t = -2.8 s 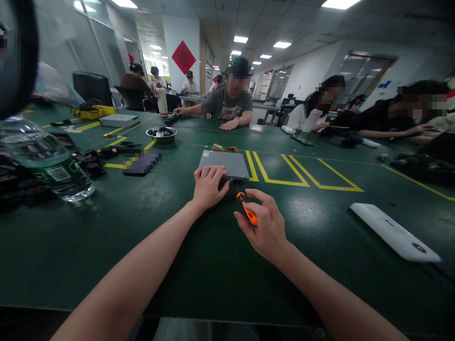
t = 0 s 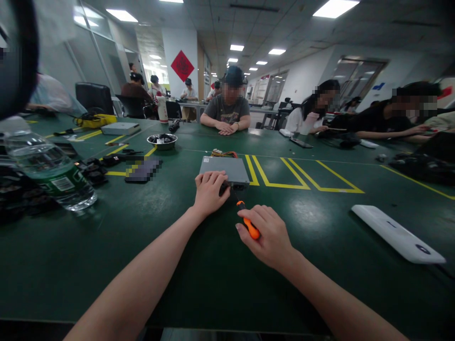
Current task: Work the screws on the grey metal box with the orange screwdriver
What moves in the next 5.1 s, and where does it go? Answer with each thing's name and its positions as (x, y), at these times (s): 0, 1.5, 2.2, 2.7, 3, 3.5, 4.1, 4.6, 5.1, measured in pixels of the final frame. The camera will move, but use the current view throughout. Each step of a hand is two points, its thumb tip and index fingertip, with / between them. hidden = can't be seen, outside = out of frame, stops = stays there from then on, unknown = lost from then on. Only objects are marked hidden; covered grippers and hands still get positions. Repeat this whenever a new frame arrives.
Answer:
orange and black screwdriver: (244, 212) (246, 212) (248, 210) (246, 211) (260, 213) (263, 210) (259, 212) (261, 212) (264, 207)
right hand: (240, 224)/(240, 216) (246, 224)/(242, 221) (244, 218)/(245, 210) (243, 221)/(241, 218) (259, 218)/(256, 219) (262, 214)/(261, 215) (258, 220)/(255, 220) (259, 218)/(258, 217) (262, 212)/(262, 205)

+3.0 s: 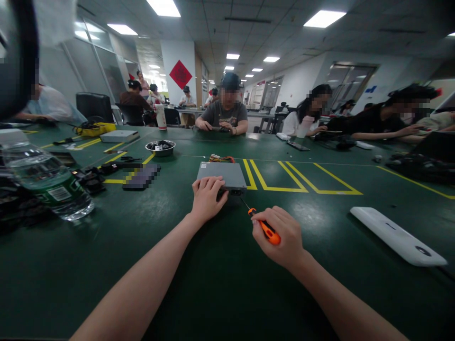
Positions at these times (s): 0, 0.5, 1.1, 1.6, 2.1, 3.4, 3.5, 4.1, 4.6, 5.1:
left hand: (225, 193)/(226, 186) (226, 192)/(225, 186) (226, 193)/(226, 186) (226, 193)/(226, 186) (225, 193)/(225, 186) (217, 185)/(221, 184) (216, 186)/(221, 187) (218, 185)/(219, 186) (224, 190)/(227, 180) (225, 193)/(227, 181)
right hand: (256, 224)/(254, 224) (259, 220)/(258, 221) (256, 226)/(252, 225) (257, 223)/(255, 222) (259, 217)/(259, 210) (255, 227)/(251, 226) (253, 226)/(252, 225) (255, 219)/(256, 218) (253, 226)/(253, 225) (250, 229)/(249, 227)

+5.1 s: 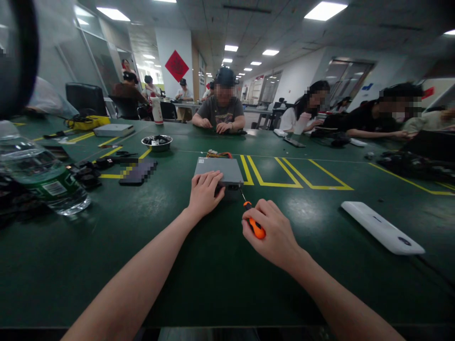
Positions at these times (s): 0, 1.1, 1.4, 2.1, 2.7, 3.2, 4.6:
orange and black screwdriver: (250, 212) (248, 213) (249, 214) (251, 214) (241, 214) (245, 213) (236, 210)
right hand: (246, 223)/(246, 221) (244, 223)/(243, 218) (245, 222)/(243, 217) (247, 221)/(245, 217) (240, 225)/(236, 219) (244, 220)/(239, 215) (233, 225)/(231, 224)

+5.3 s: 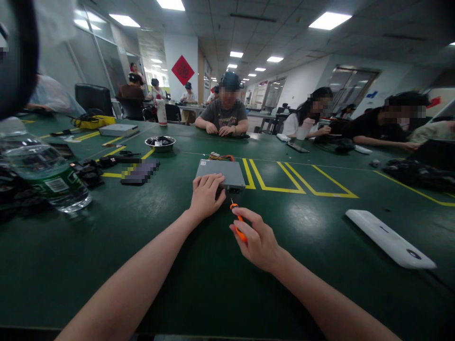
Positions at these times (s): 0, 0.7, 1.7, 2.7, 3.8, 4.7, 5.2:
orange and black screwdriver: (237, 215) (239, 215) (247, 213) (244, 215) (240, 215) (242, 217) (259, 213)
right hand: (236, 229)/(232, 224) (235, 228)/(237, 227) (247, 219)/(249, 217) (238, 222)/(242, 217) (240, 225)/(239, 219) (242, 225)/(240, 224) (257, 219)/(257, 219)

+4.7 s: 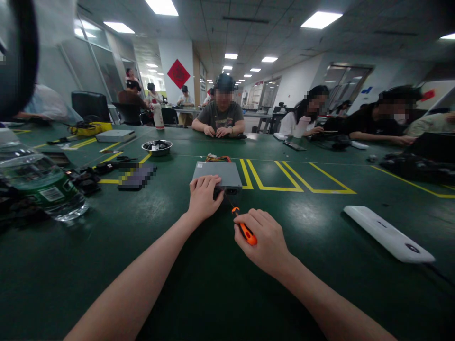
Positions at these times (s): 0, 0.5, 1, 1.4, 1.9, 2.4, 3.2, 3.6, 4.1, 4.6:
orange and black screwdriver: (239, 219) (256, 214) (257, 212) (262, 207) (252, 218) (251, 214) (250, 217) (257, 208) (258, 208) (249, 219)
right hand: (239, 227)/(237, 226) (254, 220)/(254, 220) (258, 217)/(257, 217) (263, 207)/(264, 209) (251, 226)/(248, 223) (258, 225)/(254, 224) (253, 223)/(243, 215) (260, 213)/(259, 199) (265, 205)/(266, 198) (252, 227)/(245, 222)

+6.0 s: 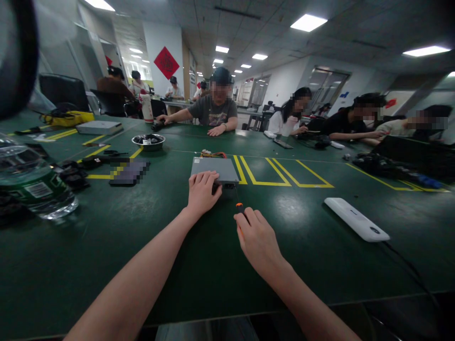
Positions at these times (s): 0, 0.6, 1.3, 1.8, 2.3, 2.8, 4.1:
orange and black screwdriver: (242, 211) (248, 207) (242, 214) (243, 202) (237, 204) (234, 205) (238, 202)
right hand: (240, 223)/(235, 219) (250, 218)/(244, 211) (248, 220)/(243, 214) (246, 209)/(240, 204) (238, 214)/(236, 211) (232, 217)/(230, 215) (236, 215)/(237, 215)

